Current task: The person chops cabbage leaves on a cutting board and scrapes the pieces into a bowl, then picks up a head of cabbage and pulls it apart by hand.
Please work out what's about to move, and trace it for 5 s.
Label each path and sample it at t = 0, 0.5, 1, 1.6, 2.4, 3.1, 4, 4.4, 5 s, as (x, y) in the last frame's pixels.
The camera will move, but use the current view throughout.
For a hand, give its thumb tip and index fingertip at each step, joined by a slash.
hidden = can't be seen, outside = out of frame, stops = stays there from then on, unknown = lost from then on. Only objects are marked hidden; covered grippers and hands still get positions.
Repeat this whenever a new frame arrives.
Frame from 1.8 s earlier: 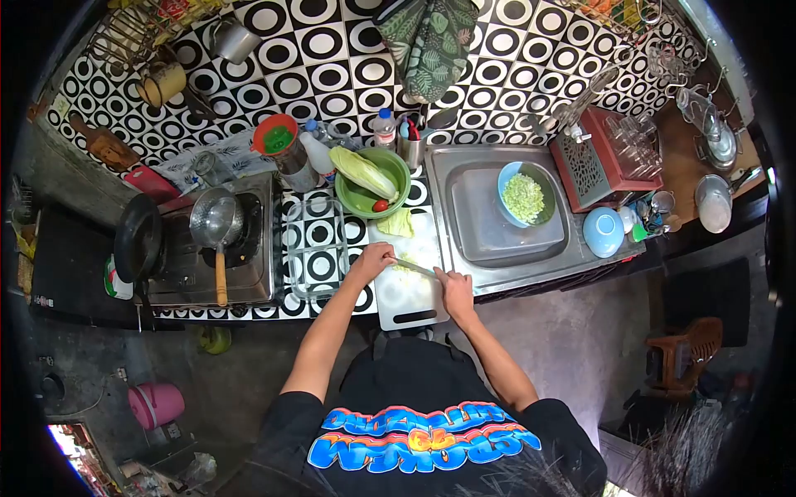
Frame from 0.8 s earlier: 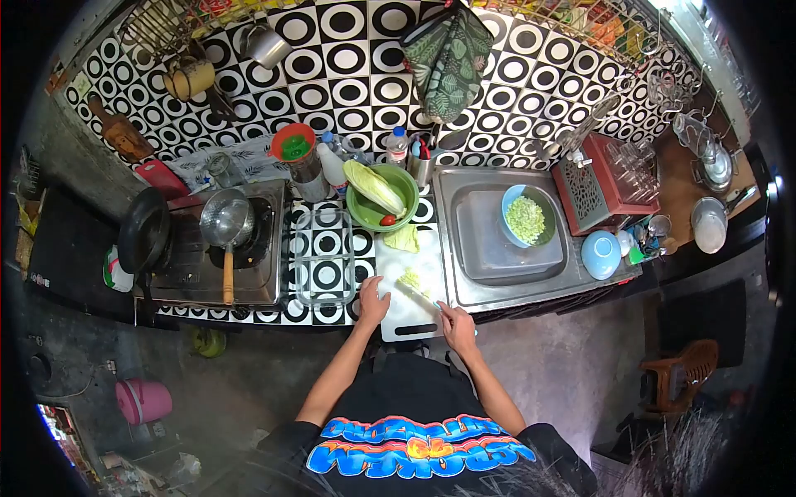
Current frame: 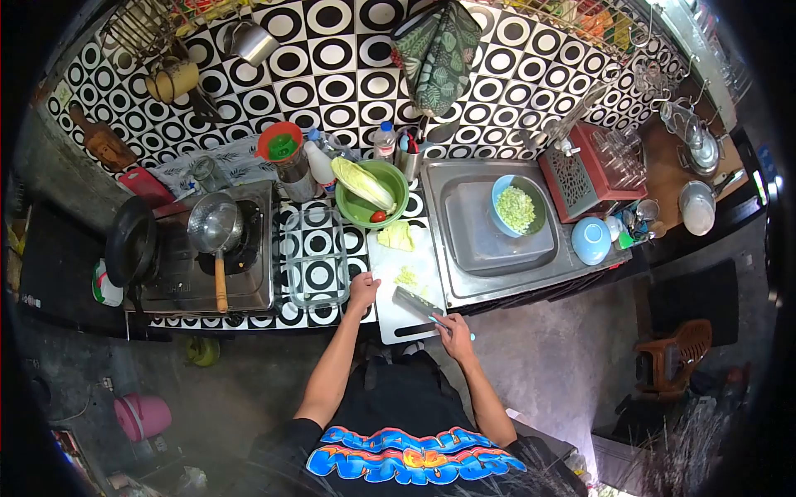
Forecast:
kitchen knife with light blue handle: (429, 313) (433, 324) (424, 320) (469, 264) (531, 217) (531, 232) (541, 217) (502, 249) (435, 286)
white plastic cutting board: (407, 283) (404, 293) (411, 275) (463, 242) (502, 220) (512, 216) (504, 225) (456, 263) (411, 289)
pale green cabbage leaf: (397, 236) (392, 242) (390, 225) (439, 192) (477, 175) (483, 169) (472, 175) (433, 211) (393, 243)
small pile of chopped cabbage: (405, 276) (406, 285) (410, 270) (463, 236) (529, 203) hidden hidden hidden hidden
left hand: (380, 280)/(373, 274) (377, 292)/(373, 288) (379, 280)/(380, 274) (430, 247)/(431, 242) (474, 219)/(466, 216) (479, 214)/(477, 212) (469, 225)/(468, 222) (419, 266)/(419, 264) (378, 291)/(374, 287)
right hand: (438, 325)/(435, 313) (443, 340)/(440, 330) (436, 336)/(433, 325) (474, 284)/(474, 271) (536, 226)/(532, 220) (538, 245)/(534, 236) (549, 234)/(546, 227) (512, 264)/(510, 255) (452, 296)/(450, 288)

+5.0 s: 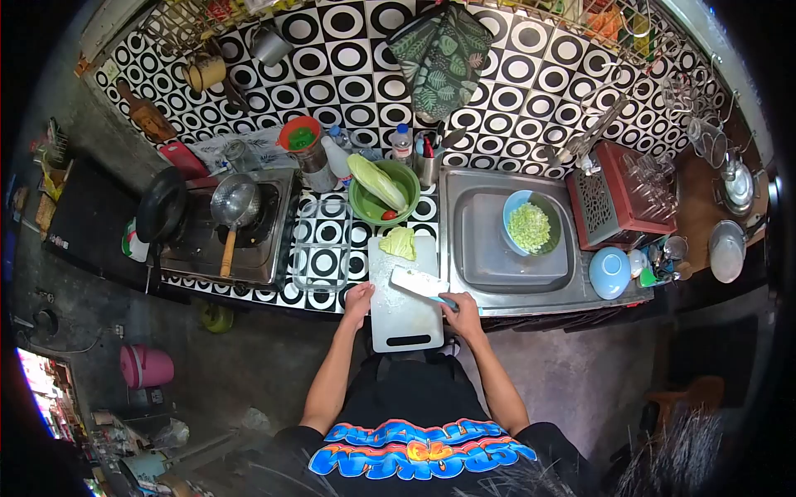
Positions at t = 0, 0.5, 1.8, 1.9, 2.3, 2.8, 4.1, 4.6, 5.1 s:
kitchen knife with light blue handle: (427, 291) (438, 280) (515, 250) (516, 251) (514, 253) (510, 251) (434, 281) (423, 278) (421, 269)
left hand: (374, 287)/(373, 282) (390, 279)/(380, 269) (522, 241)/(512, 232) (521, 243)/(512, 234) (521, 244)/(512, 236) (512, 241)/(501, 233) (392, 262)/(391, 259) (386, 251)/(386, 251) (378, 249)/(376, 248)
right hand: (442, 305)/(442, 296) (446, 301)/(451, 291) (539, 239)/(535, 223) (541, 233)/(540, 220) (538, 240)/(535, 225) (530, 255)/(534, 240) (428, 301)/(438, 289) (419, 299)/(428, 286) (423, 289)/(426, 277)

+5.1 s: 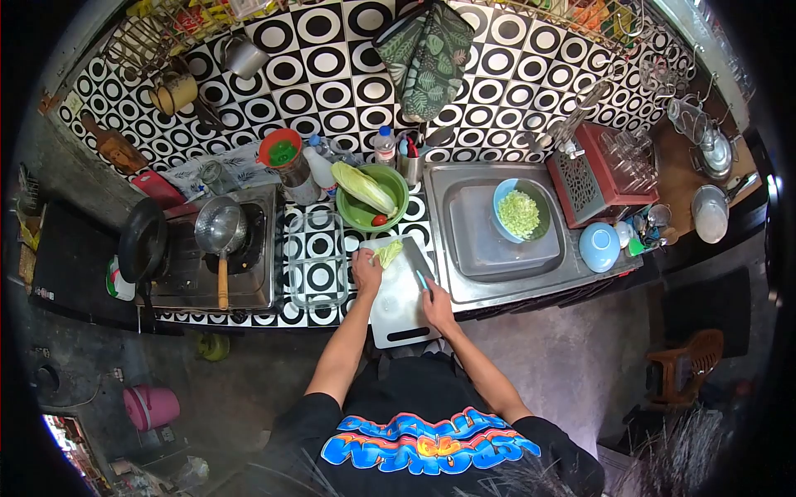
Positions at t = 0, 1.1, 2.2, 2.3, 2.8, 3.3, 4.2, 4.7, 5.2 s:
pale green cabbage leaf: (388, 253) (397, 265) (386, 276) (384, 278) (386, 275) (387, 275) (386, 279) (393, 278) (395, 277)
left hand: (374, 256)/(372, 255) (392, 265)/(392, 261) (378, 277)/(381, 269) (379, 278)/(383, 270) (382, 278)/(384, 270) (382, 276)/(383, 269) (383, 284)/(385, 280) (389, 281)/(391, 279) (395, 282)/(393, 280)
right hand: (426, 290)/(426, 277) (399, 265)/(405, 244) (397, 271)/(393, 266) (396, 272)/(394, 266) (395, 278)/(395, 267) (398, 277)/(396, 270) (401, 283)/(395, 278) (404, 294)/(399, 280) (417, 298)/(422, 283)

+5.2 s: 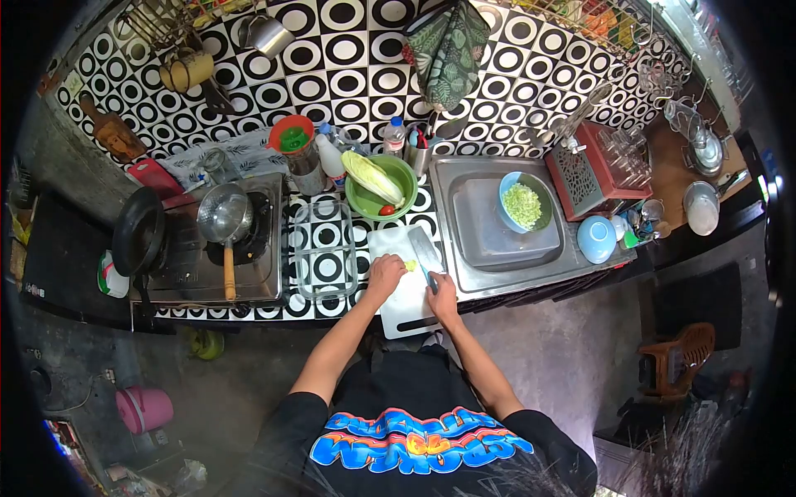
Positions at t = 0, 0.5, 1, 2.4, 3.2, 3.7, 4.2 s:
kitchen knife with light blue handle: (427, 265) (421, 276) (420, 277) (426, 261) (416, 265) (416, 266) (409, 264)
right hand: (427, 287)/(431, 272) (429, 299)/(430, 279) (425, 311)/(424, 282) (423, 286)/(420, 260) (416, 296)/(412, 265) (413, 288)/(412, 260) (408, 287)/(406, 257)

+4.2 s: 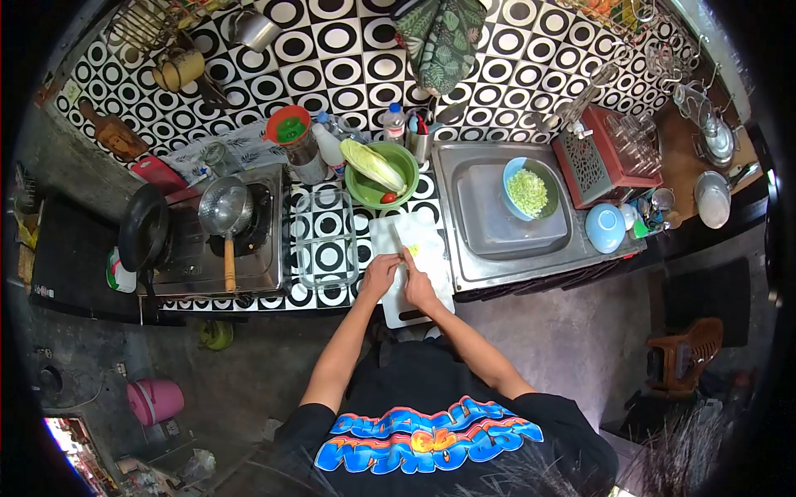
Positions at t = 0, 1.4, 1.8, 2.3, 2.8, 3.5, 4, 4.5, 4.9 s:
kitchen knife with light blue handle: (405, 253) (406, 259) (402, 258) (400, 254) (393, 256) (392, 252) (387, 251) (408, 245) (419, 251)
left hand: (398, 264)/(401, 259) (393, 263)/(396, 261) (393, 265)/(394, 261) (390, 263)/(392, 259) (388, 260)/(390, 257) (383, 258)/(383, 256) (381, 257)/(380, 256) (387, 256)/(383, 249) (381, 251)/(380, 236)
right hand: (410, 276)/(407, 246) (407, 270)/(407, 243) (403, 277)/(404, 250) (404, 267)/(400, 238) (397, 280)/(396, 251) (394, 267)/(394, 235) (390, 274)/(388, 244) (414, 255)/(413, 246) (430, 254)/(430, 249)

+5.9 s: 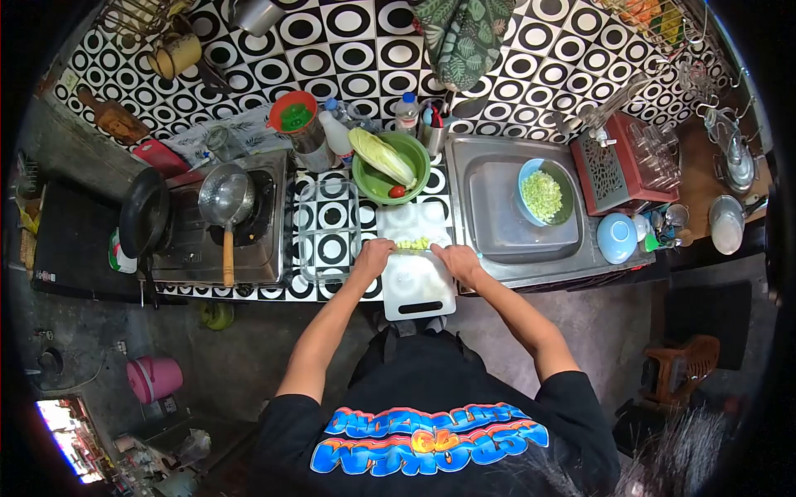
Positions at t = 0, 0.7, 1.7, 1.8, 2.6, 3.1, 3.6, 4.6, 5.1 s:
kitchen knife with light blue handle: (429, 250) (429, 236) (428, 249) (426, 249) (427, 232) (429, 214) (435, 229) (439, 248) (438, 243)
right hand: (444, 256)/(435, 249) (439, 240)/(429, 232) (432, 253)/(434, 249) (430, 251)/(432, 248) (441, 230)/(433, 227) (444, 216)/(430, 210) (451, 232)/(437, 224) (451, 257)/(438, 244) (449, 250)/(439, 240)

